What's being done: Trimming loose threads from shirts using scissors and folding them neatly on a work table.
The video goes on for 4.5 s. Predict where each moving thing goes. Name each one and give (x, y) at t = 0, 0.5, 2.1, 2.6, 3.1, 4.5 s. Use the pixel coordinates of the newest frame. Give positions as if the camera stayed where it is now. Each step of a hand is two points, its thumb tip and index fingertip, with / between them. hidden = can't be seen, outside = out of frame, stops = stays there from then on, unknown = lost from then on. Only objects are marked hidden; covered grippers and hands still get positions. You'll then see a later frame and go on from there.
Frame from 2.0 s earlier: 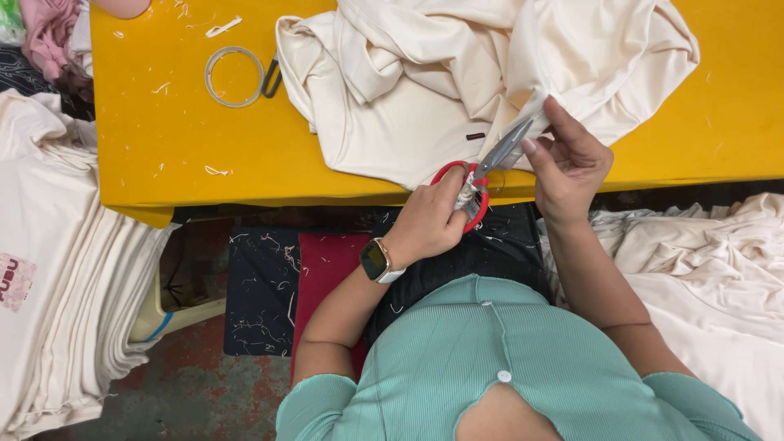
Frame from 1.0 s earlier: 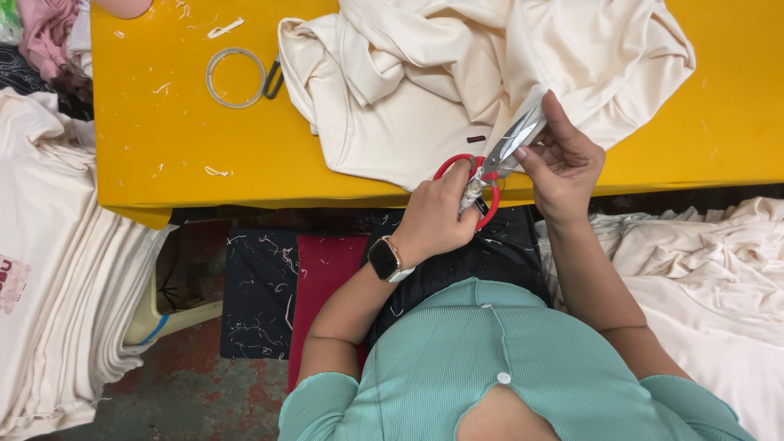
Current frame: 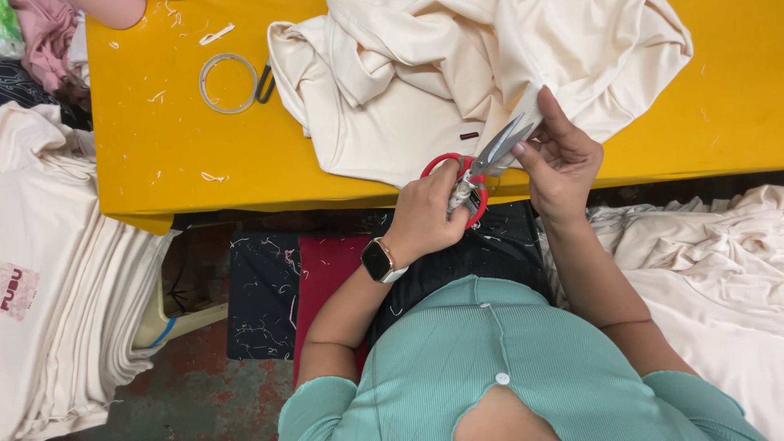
red-handled scissors: (474, 172) (481, 170) outside (327, 164) (352, 186) (446, 142)
cream T-shirt: (478, 81) (478, 85) (487, 66) (480, 82) (481, 84) (491, 73)
left hand: (457, 209)/(463, 176) (462, 208)/(470, 178) (348, 38)/(319, 4) (366, 197)/(349, 178) (384, 219)/(370, 204) (473, 162)/(451, 149)
right hand: (514, 145)/(550, 96) (514, 144)/(548, 99) (593, 46)/(591, 11) outside outside (517, 88)/(527, 56)

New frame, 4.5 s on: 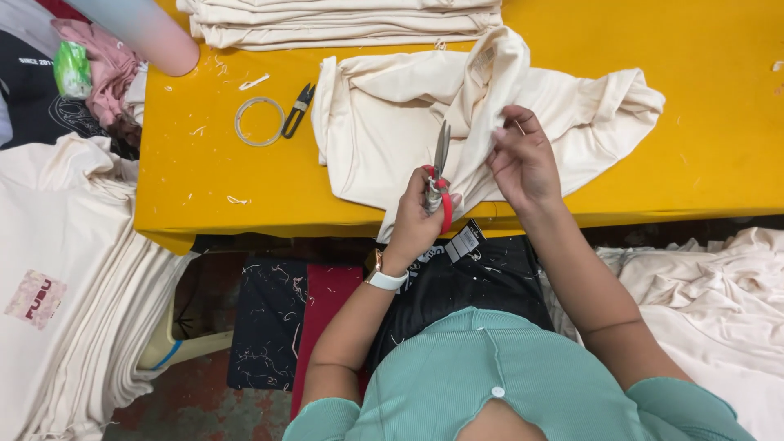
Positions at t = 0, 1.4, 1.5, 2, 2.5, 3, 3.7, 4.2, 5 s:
red-handled scissors: (437, 179) (463, 201) (463, 201) (469, 192) (470, 195) (470, 193) (472, 187) (476, 182) (475, 176)
left hand: (461, 197)/(442, 185) (445, 234)/(452, 205) (446, 236)/(452, 210) (455, 228)/(461, 193) (455, 230)/(461, 197) (456, 224)/(460, 202) (461, 226)/(466, 192) (475, 208)/(466, 193) (465, 216)/(471, 186)
right hand: (500, 135)/(508, 109) (496, 168)/(530, 107) (496, 169)/(530, 109) (498, 167)/(528, 110) (501, 163)/(530, 112) (511, 153)/(530, 116) (518, 151)/(535, 117) (504, 163)/(526, 112) (494, 168)/(522, 115)

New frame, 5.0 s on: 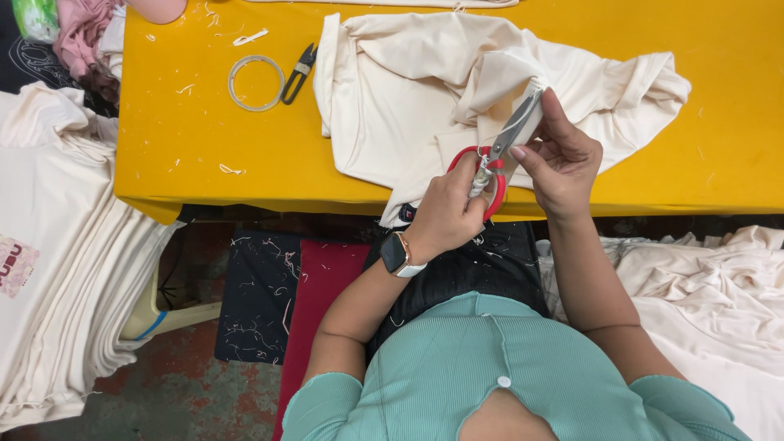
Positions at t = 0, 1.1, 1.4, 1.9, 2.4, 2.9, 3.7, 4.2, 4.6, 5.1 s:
red-handled scissors: (492, 158) (449, 117) (530, 87) (395, 72) (264, 57) (328, 129) (401, 195) (449, 170) (452, 190) (475, 186)
cream T-shirt: (484, 103) (485, 107) (483, 138) (484, 92) (508, 70) (516, 74) (487, 97) (494, 92) stops
left hand: (478, 199)/(487, 168) (465, 153)/(466, 110) (502, 97)/(524, 70) (226, 12)/outside (317, 68)/(300, 31) (369, 138)/(362, 109) (432, 210)/(430, 207) (469, 193)/(457, 178) (454, 222)/(446, 199) (459, 221)/(462, 194)
right hand: (512, 150)/(549, 95) (508, 152)/(542, 93) (507, 136)/(522, 83) (428, 193)/(418, 196) unknown

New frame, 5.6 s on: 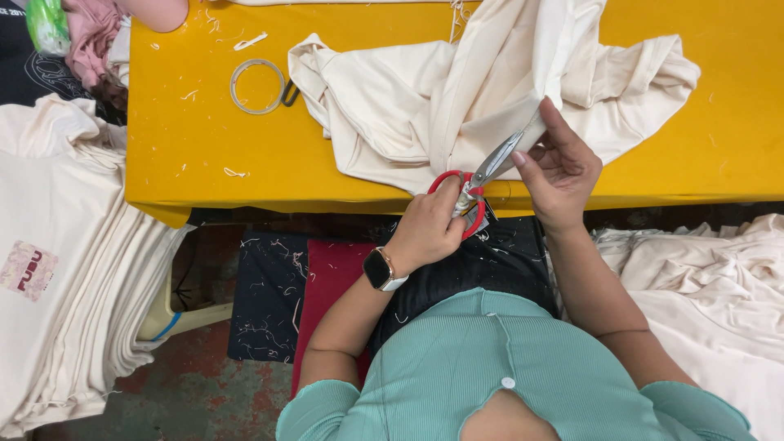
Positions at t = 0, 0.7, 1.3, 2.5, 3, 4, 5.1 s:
red-handled scissors: (474, 185) (481, 182) (490, 178) (495, 180) (503, 172) (501, 167) (471, 179)
left hand: (456, 221)/(463, 191) (464, 217)/(471, 188) (470, 213)/(478, 180) (476, 213)/(484, 182) (483, 210)/(492, 172) (484, 206)/(494, 184) (455, 210)/(467, 176)
right hand: (515, 154)/(550, 105) (523, 151)/(556, 108) (524, 154)/(558, 108) (541, 146)/(571, 107) (539, 149)/(577, 104) (538, 146)/(581, 98) (525, 150)/(569, 92)

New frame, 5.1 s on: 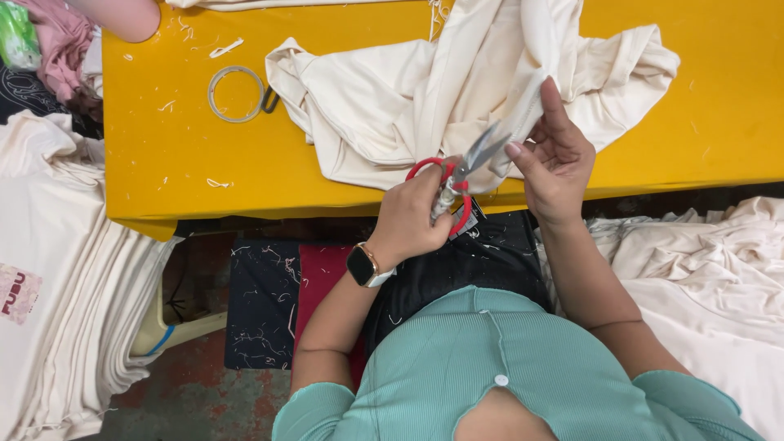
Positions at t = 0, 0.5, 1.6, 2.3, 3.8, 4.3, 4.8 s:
red-handled scissors: (457, 179) (470, 175) (483, 169) (483, 168) (393, 207) (346, 208) (428, 91)
left hand: (442, 211)/(453, 176) (451, 209)/(460, 182) (462, 206)/(473, 174) (467, 200)/(476, 179) (412, 234)/(405, 216) (369, 230)/(359, 215) (467, 112)/(446, 82)
right hand: (509, 148)/(549, 88) (513, 148)/(555, 91) (527, 141)/(559, 98) (516, 139)/(557, 85) (507, 69)/(519, 29) (523, 53)/(541, 14) (506, 98)/(541, 43)

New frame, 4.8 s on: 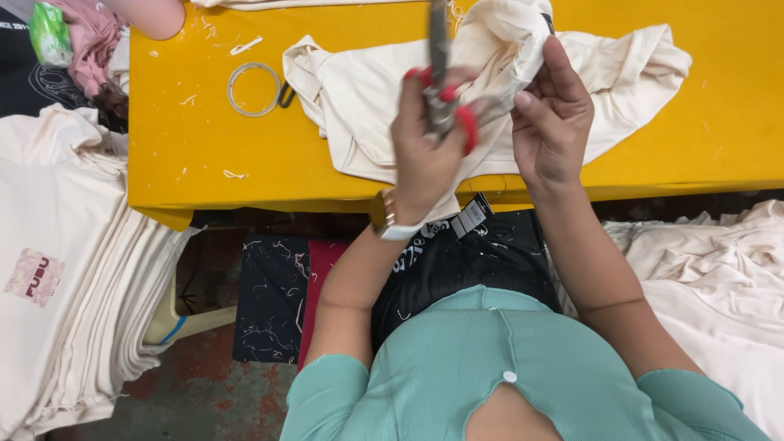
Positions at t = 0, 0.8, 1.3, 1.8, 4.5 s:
red-handled scissors: (439, 88) (215, 148) (213, 155) stops
cream T-shirt: (490, 96) (477, 117) (489, 113) (502, 125) hidden
left hand: (476, 111)/(456, 82) (211, 166)/(201, 154) (418, 187)/(409, 184) (362, 191)/(355, 183) unknown
right hand: (515, 100)/(550, 46) (630, 30)/(635, 15) (681, 67)/(710, 62) (740, 114)/(723, 130) unknown

